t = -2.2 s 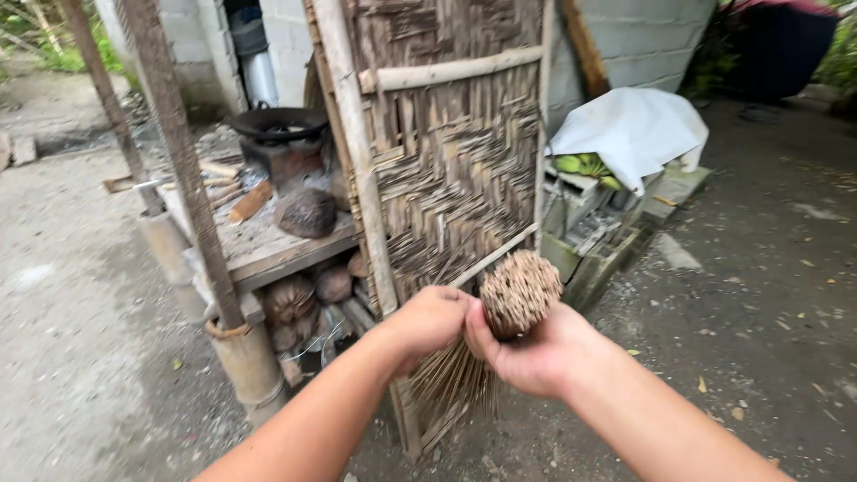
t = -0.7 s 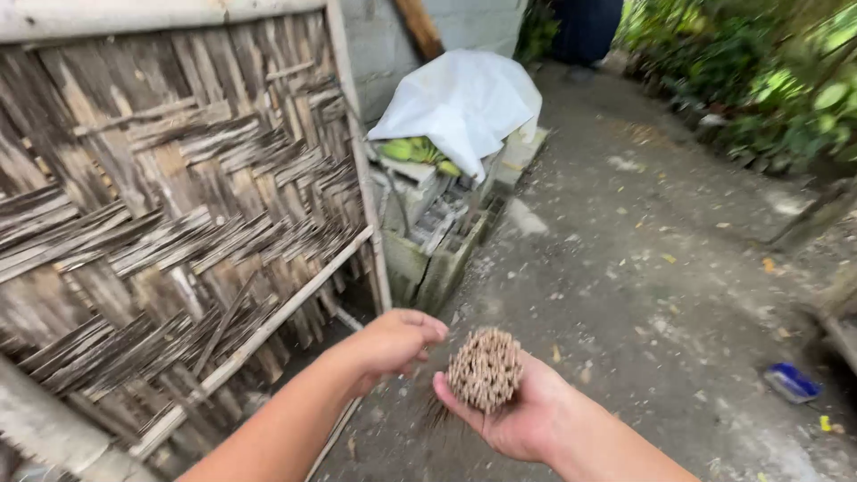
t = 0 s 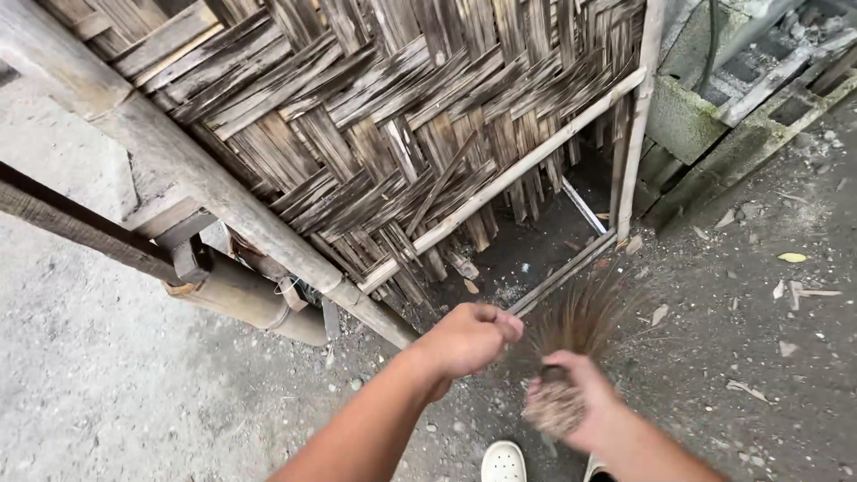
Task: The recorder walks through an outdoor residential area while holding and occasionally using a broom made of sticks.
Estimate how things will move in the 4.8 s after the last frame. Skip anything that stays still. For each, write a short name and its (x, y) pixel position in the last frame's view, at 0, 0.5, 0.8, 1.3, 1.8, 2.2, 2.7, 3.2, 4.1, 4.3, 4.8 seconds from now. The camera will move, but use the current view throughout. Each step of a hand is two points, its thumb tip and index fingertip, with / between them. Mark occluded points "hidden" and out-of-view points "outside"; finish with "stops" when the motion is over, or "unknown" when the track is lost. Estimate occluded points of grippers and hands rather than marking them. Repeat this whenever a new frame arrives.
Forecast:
stick broom with black band: (568, 359) (638, 327) (654, 351) (678, 371) (664, 364) (653, 364) (833, 327) (833, 315) (719, 252) (710, 249) (752, 275)
left hand: (516, 333)/(521, 336) (586, 290)/(588, 294) (625, 283)/(624, 288) (652, 287)/(649, 289) (644, 300)/(639, 306) (660, 307)/(657, 309) (719, 285)/(716, 291) (736, 216)/(733, 223) (669, 158)/(669, 170) (675, 161)/(676, 172) (757, 168)/(752, 182)
right hand: (548, 356)/(546, 371) (608, 339)/(607, 352) (672, 330)/(672, 348) (682, 354)/(670, 358) (662, 367)/(648, 383) (658, 355)/(643, 371) (788, 307)/(770, 319) (841, 304)/(832, 316) (711, 247)/(697, 265) (687, 245)/(672, 256) (732, 274)/(717, 290)

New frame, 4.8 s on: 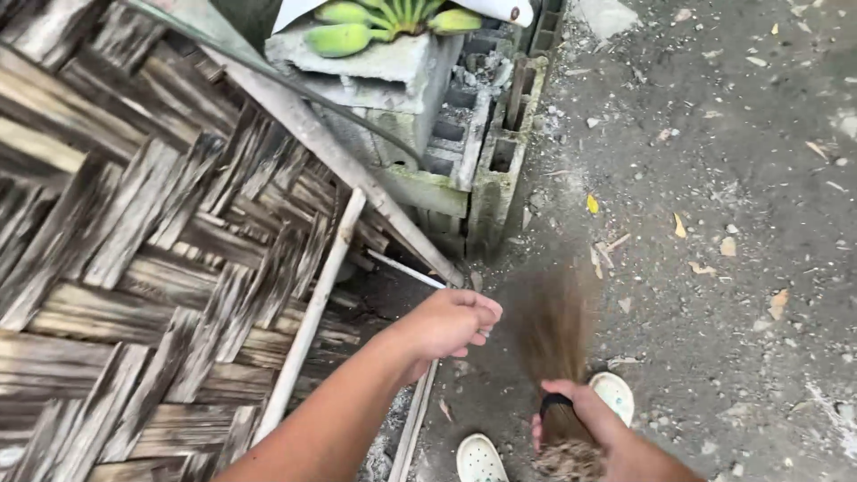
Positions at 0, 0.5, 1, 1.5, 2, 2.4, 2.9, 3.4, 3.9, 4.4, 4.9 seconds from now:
stick broom with black band: (558, 372) (671, 280) (724, 238) (686, 299) (630, 360) (502, 347) (578, 423) (680, 447) outside outside outside
left hand: (491, 318)/(499, 318) (621, 236)/(621, 242) (663, 201)/(658, 207) (705, 167)/(700, 180) (623, 209)/(627, 219) (536, 255)/(544, 263) (534, 275)/(546, 283) (575, 355)/(583, 356) outside outside outside
right hand: (544, 380)/(542, 408) (639, 302)/(629, 322) (721, 237)/(715, 252) (670, 314)/(664, 337) (619, 374)/(609, 401) (498, 339)/(489, 362) (566, 424)/(545, 439) (653, 453)/(644, 471) outside outside outside

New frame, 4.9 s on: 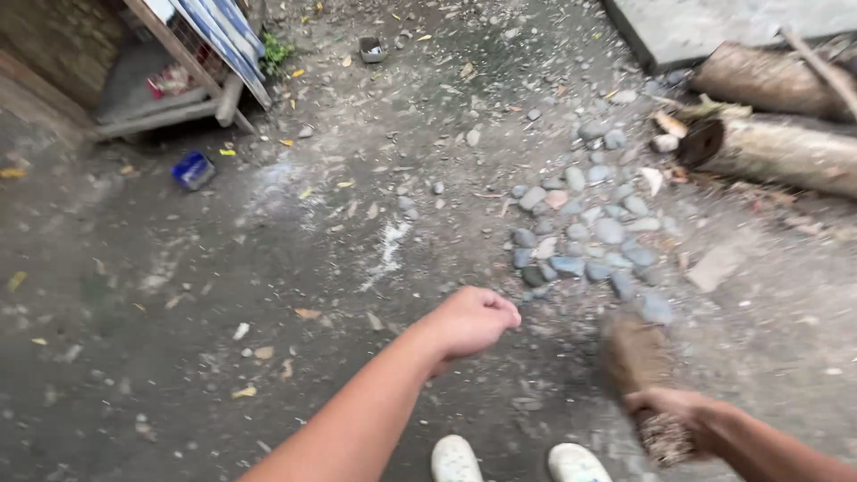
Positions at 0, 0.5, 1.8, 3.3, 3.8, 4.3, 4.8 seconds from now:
stick broom with black band: (645, 382) (620, 368) (587, 304) (249, 344) (459, 254) (334, 222) (562, 167)
left hand: (515, 320)/(519, 325) (489, 304)/(494, 308) (442, 320)/(450, 317) (202, 350)/(217, 350) (254, 252)/(265, 254) (319, 186)/(327, 192) (434, 100)/(439, 110)
right hand: (625, 410)/(636, 423) (647, 427)/(649, 403) (600, 308)/(595, 321) (243, 355)/(255, 363) (450, 271)/(462, 281) (343, 232)/(351, 246) (541, 170)/(543, 183)

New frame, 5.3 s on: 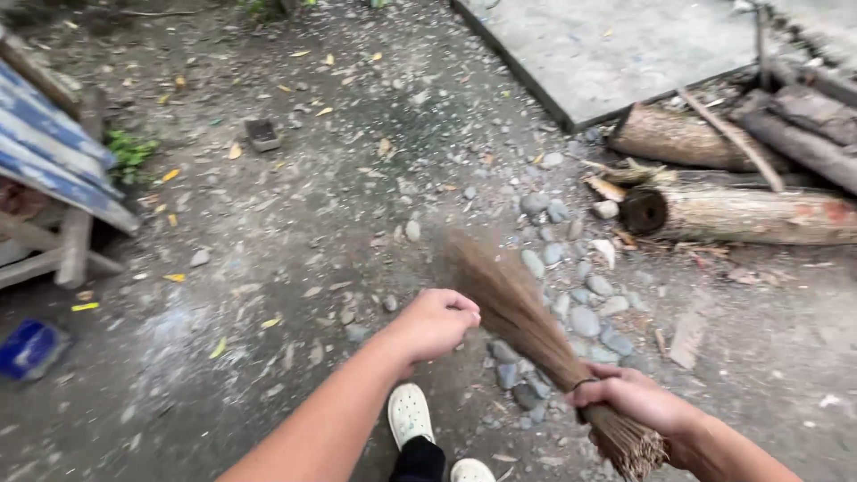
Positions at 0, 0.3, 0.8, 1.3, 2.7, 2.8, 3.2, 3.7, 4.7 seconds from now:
stick broom with black band: (549, 348) (537, 321) (426, 257) (452, 262) (455, 74) (517, 60) (490, 82) (556, 41) (477, 38)
left hand: (475, 318)/(478, 321) (444, 277)/(450, 280) (390, 216)/(395, 220) (400, 211)/(403, 218) (408, 40)/(411, 49) (429, 28)/(431, 36) (454, 24)/(454, 33) outside outside
right hand: (569, 392)/(569, 375) (517, 334)/(522, 342) (453, 283)/(459, 274) (455, 284)/(464, 293) (473, 78)/(475, 95) (524, 64)/(530, 80) (491, 81)/(493, 97) (557, 46)/(561, 62) (476, 45)/(484, 52)

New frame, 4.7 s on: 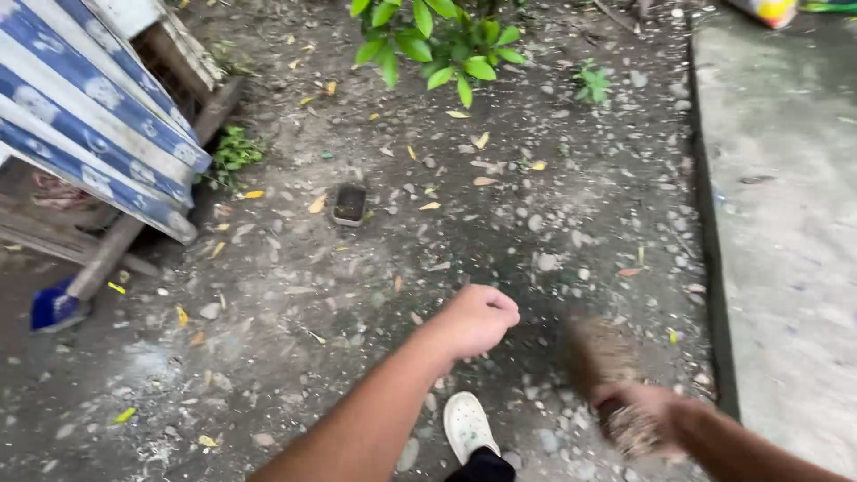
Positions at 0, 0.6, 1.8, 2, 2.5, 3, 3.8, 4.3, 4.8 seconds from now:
stick broom with black band: (609, 382) (734, 291) outside outside outside outside hidden hidden hidden
left hand: (514, 318)/(517, 322) (568, 229)/(571, 234) outside outside outside outside unknown
right hand: (597, 396)/(604, 413) (749, 313)/(743, 329) outside outside outside outside unknown

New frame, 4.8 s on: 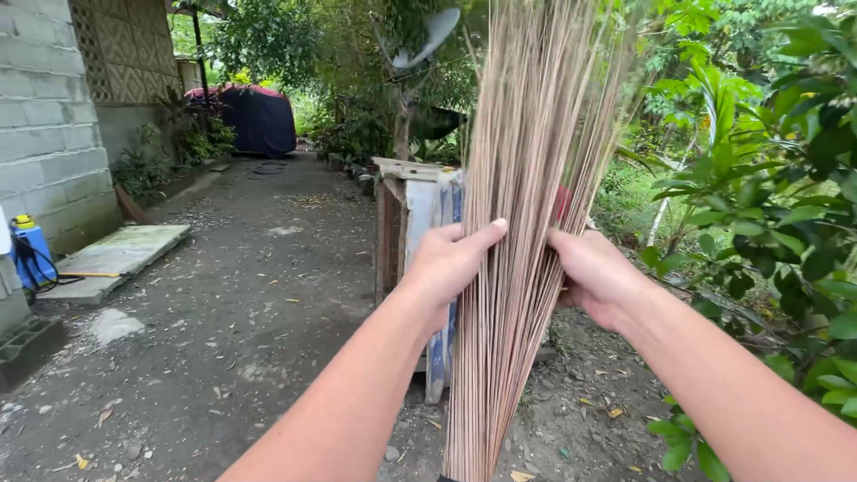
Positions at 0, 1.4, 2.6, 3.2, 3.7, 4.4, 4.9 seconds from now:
stick broom with black band: (516, 268) (567, 375) outside outside outside outside outside
left hand: (500, 226)/(503, 242) (535, 315)/(543, 331) outside outside outside outside outside
right hand: (541, 228)/(524, 244) (594, 344)/(571, 352) outside outside outside outside outside

